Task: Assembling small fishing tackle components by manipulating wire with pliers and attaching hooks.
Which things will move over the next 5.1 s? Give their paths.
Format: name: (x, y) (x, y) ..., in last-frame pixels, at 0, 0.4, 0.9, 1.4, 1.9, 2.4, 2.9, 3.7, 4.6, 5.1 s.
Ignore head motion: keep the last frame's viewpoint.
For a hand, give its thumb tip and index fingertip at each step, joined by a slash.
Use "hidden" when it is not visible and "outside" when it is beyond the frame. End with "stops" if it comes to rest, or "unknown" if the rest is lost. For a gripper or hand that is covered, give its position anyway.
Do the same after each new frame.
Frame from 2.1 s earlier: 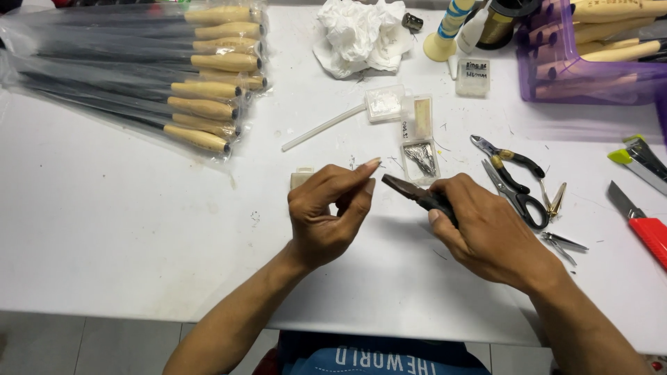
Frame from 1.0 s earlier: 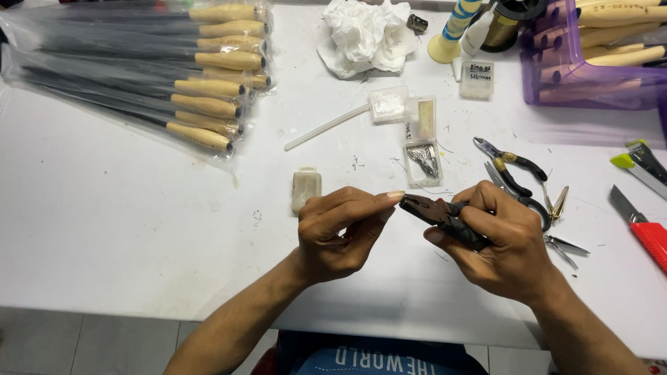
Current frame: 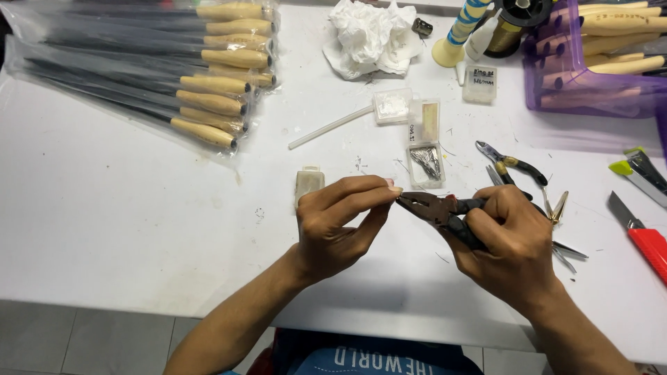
black-handled combination pliers: (444, 211) (436, 224) (443, 215) (442, 214) (434, 218) (435, 223) (437, 222) (451, 215) (400, 237) (400, 242)
small translucent beige plastic case: (308, 183) (308, 183) (308, 183) (308, 183) (308, 183) (308, 183) (308, 183) (308, 183) (347, 212) (371, 210)
thin wire with brass tip: (398, 195) (368, 168) (381, 181) (393, 193) hidden hidden hidden (398, 219) (364, 239) (364, 239)
left hand: (389, 192)/(396, 192) (384, 197)/(395, 200) (388, 195)/(395, 193) (386, 193)/(390, 191) (385, 194)/(392, 192) (388, 198)/(395, 195) (390, 196)/(396, 194) (400, 224)/(397, 208) (354, 200)/(379, 189) (374, 219)/(383, 204)
right hand: (441, 211)/(486, 239) (426, 244)/(450, 256) (440, 212)/(481, 244) (431, 222)/(478, 243) (423, 241)/(450, 251) (422, 242)/(443, 252) (438, 239)/(453, 221) (461, 223)/(445, 225) (404, 237)/(404, 253) (395, 244)/(403, 258)

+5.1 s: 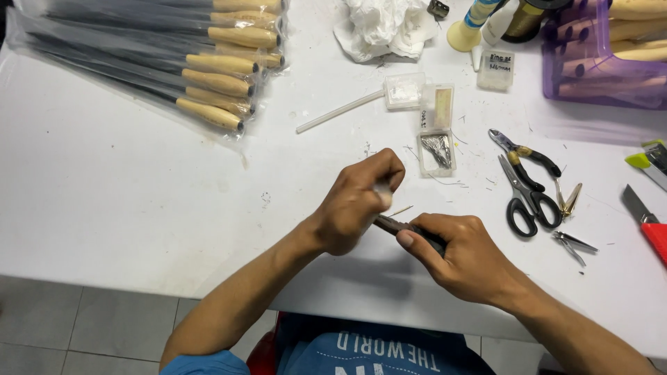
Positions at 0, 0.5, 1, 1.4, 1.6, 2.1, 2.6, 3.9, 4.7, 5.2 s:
black-handled combination pliers: (406, 231) (408, 210) (435, 191) (436, 193) (434, 201) (446, 201) (449, 202) (416, 206) (430, 195) (419, 189)
small translucent beige plastic case: (381, 196) (352, 161) (329, 171) (315, 177) stops
thin wire with brass tip: (396, 213) (396, 213) (396, 213) (396, 213) (396, 213) (396, 213) (396, 213) (396, 213) (396, 213) (331, 209)
left hand: (382, 206)/(391, 192) (355, 161)/(350, 147) (367, 148)/(347, 121) (403, 168)/(403, 152) (404, 174)/(410, 164) (405, 190)/(406, 181) (402, 186)/(402, 176) (357, 144)/(360, 140) (366, 154)/(364, 149) (397, 221)/(395, 217)
right hand: (402, 233)/(408, 247) (407, 210)/(414, 228) (424, 207)/(457, 192) (424, 208)/(454, 227) (420, 218)/(441, 238) (430, 213)/(454, 225) (445, 201)/(466, 226) (421, 220)/(444, 228) (432, 211)/(454, 216) (428, 214)/(443, 209)

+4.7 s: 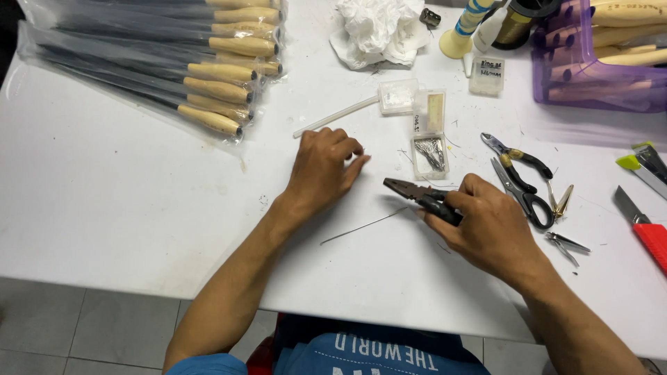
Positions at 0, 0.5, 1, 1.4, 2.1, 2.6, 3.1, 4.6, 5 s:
thin wire with brass tip: (364, 226) (325, 208) (385, 190) (369, 186) (366, 182) hidden hidden (420, 159) hidden
tiny metal tackle piece: hidden hidden hidden hidden hidden (434, 162) (425, 191) (437, 188) hidden
left hand: (362, 158)/(360, 153) (393, 224)/(392, 220) (398, 192)/(399, 189) (389, 178)/(393, 174) (388, 175)/(393, 171) (400, 185)/(405, 178) (414, 195)/(421, 185) (405, 194)/(416, 178) (413, 209)/(437, 201)
right hand: (427, 213)/(449, 218) (424, 216)/(439, 211) (436, 176)/(442, 172) (432, 163)/(438, 160) (445, 151)/(444, 156) (444, 160)/(438, 167) (431, 194)/(430, 197) (451, 188)/(437, 195) (434, 213)/(425, 199)

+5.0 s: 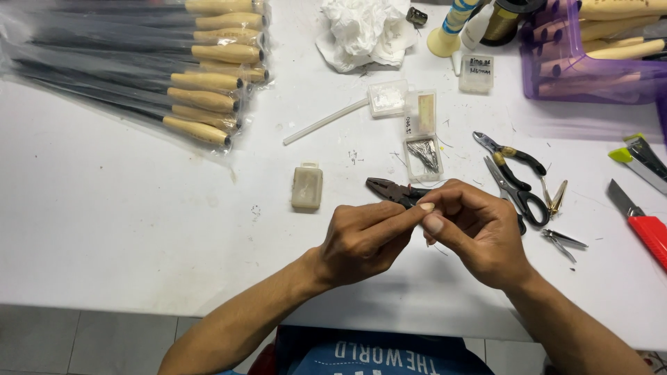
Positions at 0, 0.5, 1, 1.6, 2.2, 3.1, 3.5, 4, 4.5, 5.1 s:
black-handled combination pliers: (407, 195) (407, 195) (407, 195) (407, 195) (406, 197) (440, 186) (451, 201) (441, 209) (453, 211) (444, 204)
thin wire with brass tip: hidden hidden hidden hidden (379, 159) (389, 164) (393, 189) hidden hidden hidden
tiny metal tackle piece: hidden hidden hidden hidden (383, 159) (392, 167) (398, 191) hidden hidden hidden
left hand: (408, 217)/(432, 209) (406, 216)/(432, 206) (404, 212)/(428, 203) (410, 217)/(434, 208) (372, 171)/(375, 159) (376, 180)/(382, 167) (378, 194)/(386, 190) (381, 199)/(390, 193) (387, 206)/(400, 198) (382, 188)/(390, 188)
right hand: (430, 220)/(420, 205) (432, 214)/(421, 202) (434, 207)/(423, 205) (434, 209)/(422, 214) (422, 236)/(440, 194) (436, 205)/(458, 169) (436, 219)/(476, 229) (426, 231)/(470, 236) (448, 216)/(492, 235) (439, 205)/(484, 229)

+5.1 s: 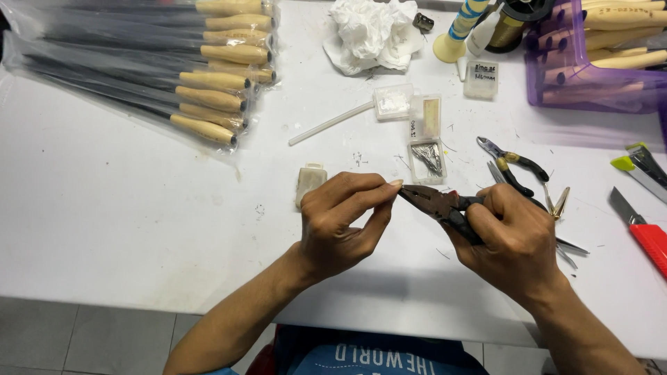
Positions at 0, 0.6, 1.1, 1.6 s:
black-handled combination pliers: (448, 206) (445, 206) (435, 224) (441, 211)
thin wire with brass tip: hidden hidden (369, 171) (396, 194)
right hand: (444, 206)/(488, 231) (440, 204)/(483, 234) (427, 248)/(450, 259) (426, 223)/(469, 238)

